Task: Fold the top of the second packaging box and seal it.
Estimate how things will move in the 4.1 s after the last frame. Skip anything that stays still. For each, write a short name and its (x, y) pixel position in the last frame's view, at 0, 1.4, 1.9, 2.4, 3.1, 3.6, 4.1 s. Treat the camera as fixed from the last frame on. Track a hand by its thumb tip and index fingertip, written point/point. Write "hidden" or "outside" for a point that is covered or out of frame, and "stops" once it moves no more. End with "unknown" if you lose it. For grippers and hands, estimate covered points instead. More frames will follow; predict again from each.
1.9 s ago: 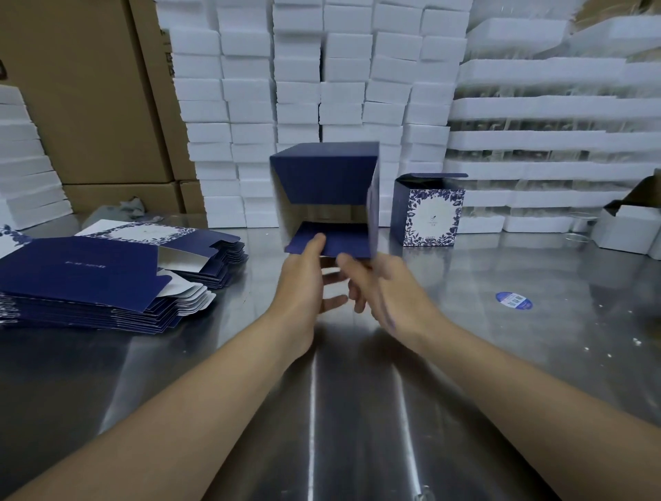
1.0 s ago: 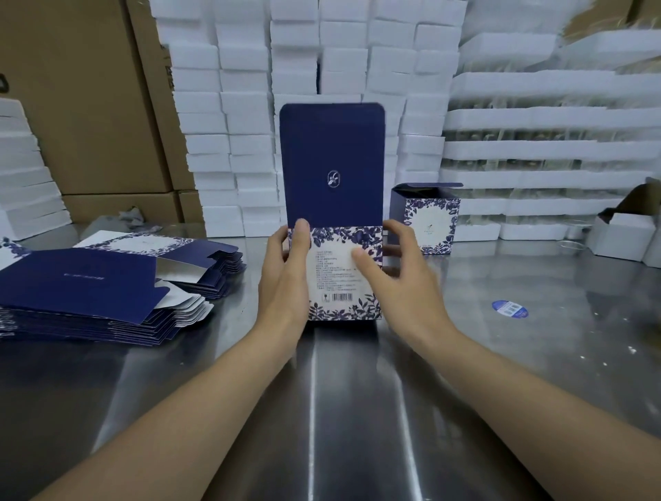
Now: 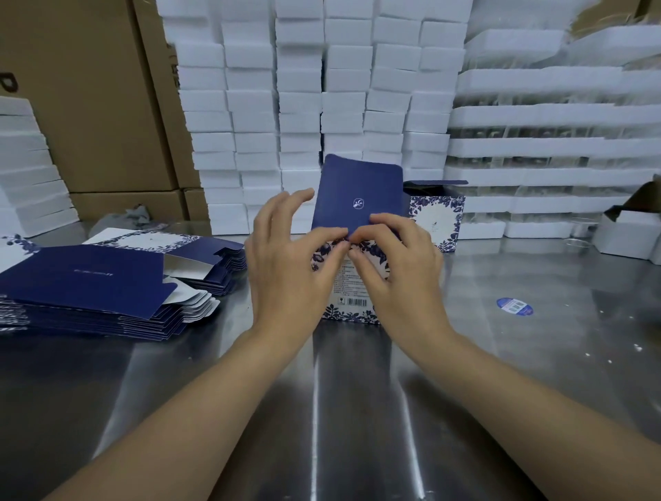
navy and white floral packaging box: (352, 267) (349, 269) (347, 235) (353, 260) stops
left hand: (342, 240)/(343, 231) (325, 243)/(328, 232) (320, 245)/(318, 204) (337, 274)/(332, 212) (328, 250)/(339, 239) (342, 255)/(342, 260) (333, 250)/(336, 255)
right hand: (356, 250)/(355, 240) (380, 244)/(375, 237) (377, 247)/(392, 234) (369, 273)/(385, 207) (372, 252)/(372, 229) (363, 256)/(364, 260) (385, 250)/(380, 253)

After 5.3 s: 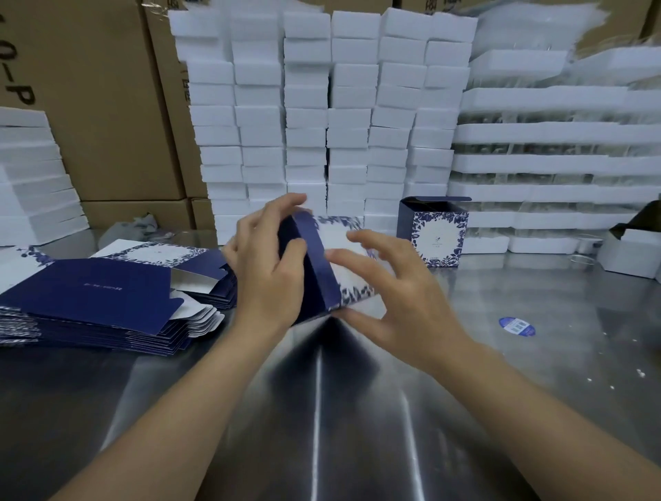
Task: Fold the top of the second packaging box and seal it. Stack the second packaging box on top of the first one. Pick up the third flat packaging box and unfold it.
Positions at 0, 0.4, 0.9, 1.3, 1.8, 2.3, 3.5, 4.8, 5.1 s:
navy and white floral packaging box: (322, 263) (355, 266) (396, 237) (446, 161) (439, 175) stops
navy and white floral packaging box: (85, 290) (85, 290) (85, 290) (85, 290) (85, 290) (85, 290) (85, 290) (92, 195) outside
left hand: (293, 244)/(305, 199) (354, 254)/(349, 228) (337, 284)/(346, 243) (341, 298)/(352, 291) (342, 298)/(350, 289) (342, 298)/(349, 292) (339, 302)/(348, 292) (87, 163)/(103, 111) (110, 65)/outside
right hand: (337, 300)/(335, 247) (334, 298)/(369, 225) (372, 258)/(432, 199) (416, 161)/(478, 120) (406, 192)/(483, 149) (405, 187)/(473, 150) (415, 225)/(451, 192) (400, 320)/(409, 308) (399, 319)/(407, 308)

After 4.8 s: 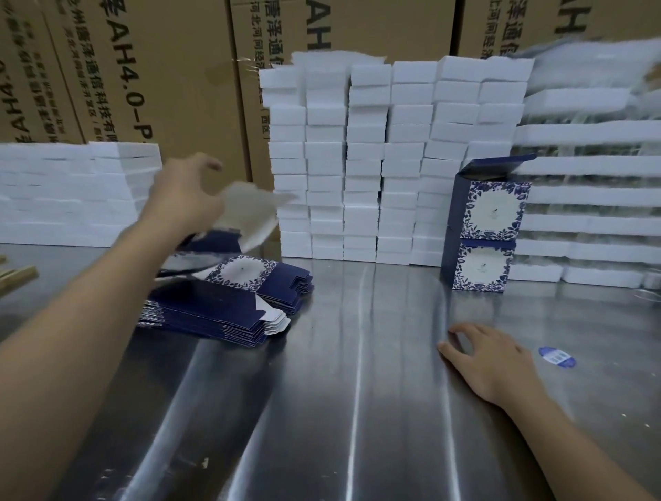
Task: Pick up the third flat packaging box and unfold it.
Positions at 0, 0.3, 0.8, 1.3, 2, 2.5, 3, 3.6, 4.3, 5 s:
navy and white floral packaging box: (215, 227) (267, 126) (415, 292) (411, 286) (397, 304) (399, 316) (401, 339) (404, 334) (425, 283) (412, 282)
left hand: (211, 204)/(222, 166) (248, 156)/(243, 113) (370, 301)/(390, 257) (373, 293)/(383, 252) (358, 306)/(364, 266) (352, 292)/(361, 278) (397, 331)/(395, 326) (404, 334)/(392, 304) (396, 281)/(350, 236) (358, 278)/(358, 274)
right hand: (441, 339)/(450, 328) (439, 338)/(448, 329) (483, 273)/(449, 285) (432, 298)/(449, 251) (465, 329)/(431, 281) (458, 348)/(410, 320) (438, 326)/(444, 329) (450, 329)/(450, 335) (480, 282)/(467, 273) (470, 299)/(465, 310)

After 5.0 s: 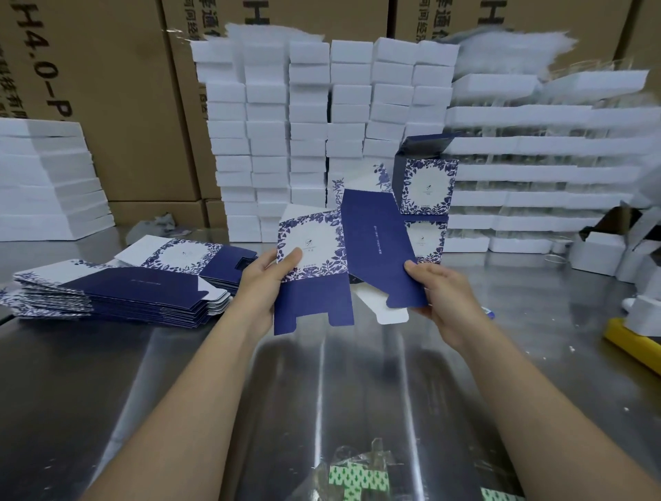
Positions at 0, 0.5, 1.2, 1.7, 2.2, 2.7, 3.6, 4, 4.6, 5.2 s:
navy and white floral packaging box: (347, 248) (354, 282) (356, 262) (357, 245) (358, 254) (355, 267) (355, 284) (336, 258) (346, 270) (357, 284)
left hand: (300, 251)/(301, 248) (315, 278)/(318, 272) (313, 259)/(312, 250) (296, 255)/(311, 265) (300, 261)/(309, 264) (290, 268)/(302, 278) (292, 261)/(309, 280) (270, 248)/(288, 266) (293, 261)/(308, 279) (303, 269)/(315, 285)
right hand: (404, 264)/(400, 275) (391, 270)/(378, 275) (399, 255)/(397, 258) (417, 258)/(406, 263) (416, 255)/(399, 267) (410, 260)/(395, 275) (407, 261)/(390, 270) (396, 266)/(380, 276) (404, 266)/(383, 277) (417, 265)/(398, 274)

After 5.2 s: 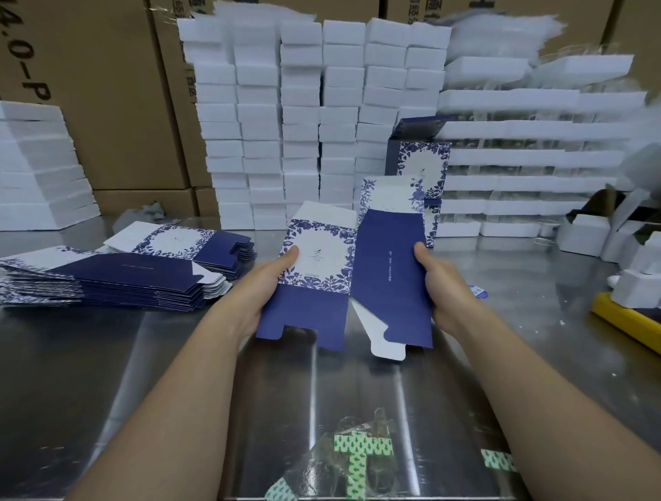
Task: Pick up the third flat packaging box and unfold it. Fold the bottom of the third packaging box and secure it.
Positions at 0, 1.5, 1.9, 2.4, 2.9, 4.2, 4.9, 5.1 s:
navy and white floral packaging box: (354, 264) (341, 244) (327, 276) (316, 245) (349, 256) (364, 251) (367, 229) (352, 235)
left hand: (300, 250)/(312, 266) (275, 238)/(291, 251) (264, 246)/(275, 264) (240, 228)/(267, 238) (334, 281)/(311, 230) (323, 248)/(354, 224) (390, 263)/(397, 278) (353, 253)/(373, 280)
right hand: (414, 245)/(395, 254) (403, 253)/(388, 258) (384, 264)/(375, 273) (371, 249)/(369, 243) (391, 267)/(386, 232) (381, 253)/(394, 241) (361, 252)/(356, 265) (347, 256)/(342, 277)

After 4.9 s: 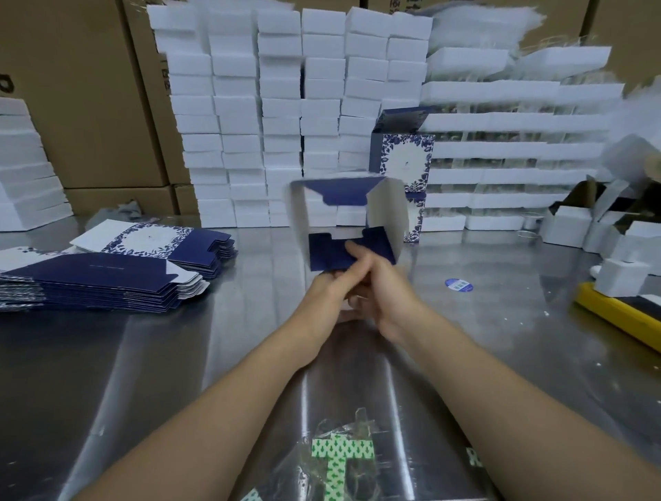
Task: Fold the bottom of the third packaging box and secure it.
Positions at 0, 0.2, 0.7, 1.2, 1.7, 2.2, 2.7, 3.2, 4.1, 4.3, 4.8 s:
navy and white floral packaging box: (347, 222) (332, 228) (335, 215) (334, 217) (329, 218) (319, 219) (329, 220) (335, 224) (326, 218) (310, 223) (328, 228)
left hand: (371, 256)/(380, 272) (334, 248)/(355, 274) (329, 240)/(336, 273) (325, 254)/(337, 273) (318, 258)/(344, 266) (322, 258)/(343, 275) (310, 259)/(340, 260) (312, 263)/(341, 267) (293, 258)/(319, 256) (292, 256)/(311, 254) (305, 256)/(322, 263)
right hand: (342, 246)/(337, 260) (327, 250)/(322, 272) (332, 251)/(329, 265) (336, 255)/(334, 270) (346, 255)/(340, 274) (339, 260)/(341, 278) (352, 258)/(352, 275) (338, 260)/(349, 275) (343, 255)/(350, 263) (362, 227)/(366, 257) (368, 221)/(372, 246)

